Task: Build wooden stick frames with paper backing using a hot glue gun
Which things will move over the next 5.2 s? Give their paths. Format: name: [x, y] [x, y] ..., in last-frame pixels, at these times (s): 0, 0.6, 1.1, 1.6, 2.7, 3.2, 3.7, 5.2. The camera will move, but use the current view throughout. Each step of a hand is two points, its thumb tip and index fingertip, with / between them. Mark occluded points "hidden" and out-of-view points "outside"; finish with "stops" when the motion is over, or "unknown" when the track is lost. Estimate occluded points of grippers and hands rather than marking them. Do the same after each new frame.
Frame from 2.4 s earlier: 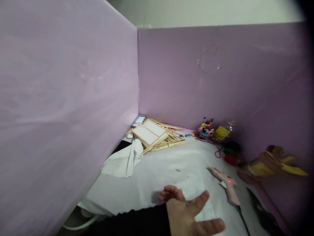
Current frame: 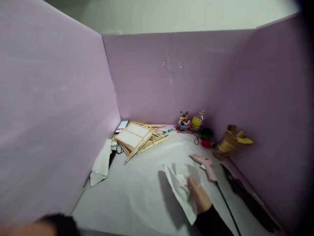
white tissue paper sheet: [181, 188] [183, 194] [190, 186] [187, 202] [191, 199] [171, 177] [171, 179] [167, 180]
right hand: [187, 178]/[182, 177] [195, 194]/[187, 190] [195, 183]/[188, 182] unknown

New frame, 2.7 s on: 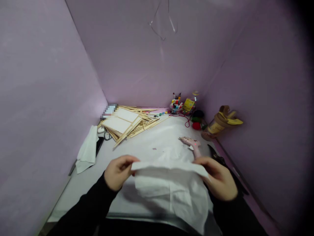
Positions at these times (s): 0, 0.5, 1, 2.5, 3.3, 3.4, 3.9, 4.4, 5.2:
white tissue paper sheet: [172, 188] [158, 162] [158, 163] [155, 164] stops
left hand: [138, 168]/[138, 165] [142, 152]/[140, 147] [139, 151]/[139, 145] [150, 158]/[143, 143] [146, 156]/[141, 143] [149, 159]/[143, 145] [148, 177]/[141, 154] [154, 158]/[151, 144] [153, 159]/[143, 141]
right hand: [194, 169]/[192, 166] [178, 157]/[178, 151] [169, 207]/[162, 187] [162, 154]/[166, 142] [156, 165]/[154, 155] [156, 164]/[154, 154] [166, 169]/[168, 153] [163, 178]/[165, 159] [160, 154]/[162, 142]

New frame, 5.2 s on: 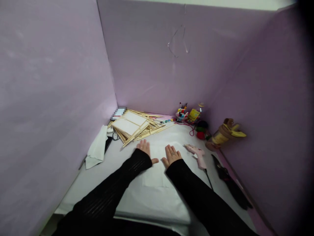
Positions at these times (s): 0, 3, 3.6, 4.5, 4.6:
thin wooden stick: hidden [160, 129] [168, 149] [165, 146] [164, 146]
left hand: [159, 161]/[150, 143] [152, 137]/[151, 138] [152, 149]/[153, 144] [145, 143]/[145, 142] [145, 143]/[144, 142]
right hand: [165, 158]/[167, 147] [169, 155]/[169, 146] [184, 145]/[182, 146] [187, 146]/[187, 147] [184, 147]/[184, 148]

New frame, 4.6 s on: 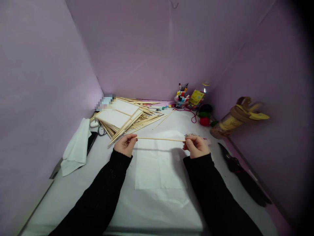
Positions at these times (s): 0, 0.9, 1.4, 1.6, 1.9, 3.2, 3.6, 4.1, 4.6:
thin wooden stick: [160, 140] [155, 138] stops
right hand: [186, 139]/[186, 139] [179, 143]/[176, 137] [179, 146]/[173, 139] [175, 147]/[169, 139] [172, 148]/[166, 140] [179, 145]/[176, 139] [177, 148]/[174, 140] stops

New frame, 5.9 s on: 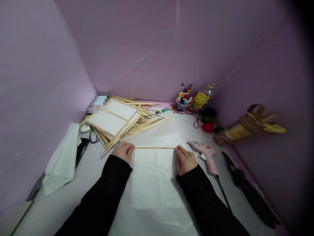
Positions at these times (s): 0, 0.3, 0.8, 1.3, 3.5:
pink hot glue gun: [206, 151] [206, 151] [205, 150] [212, 143] [160, 138]
right hand: [179, 157]/[174, 147] [210, 157]/[204, 145] [202, 155]/[210, 162] [203, 154]/[196, 147] [153, 145]/[158, 150]

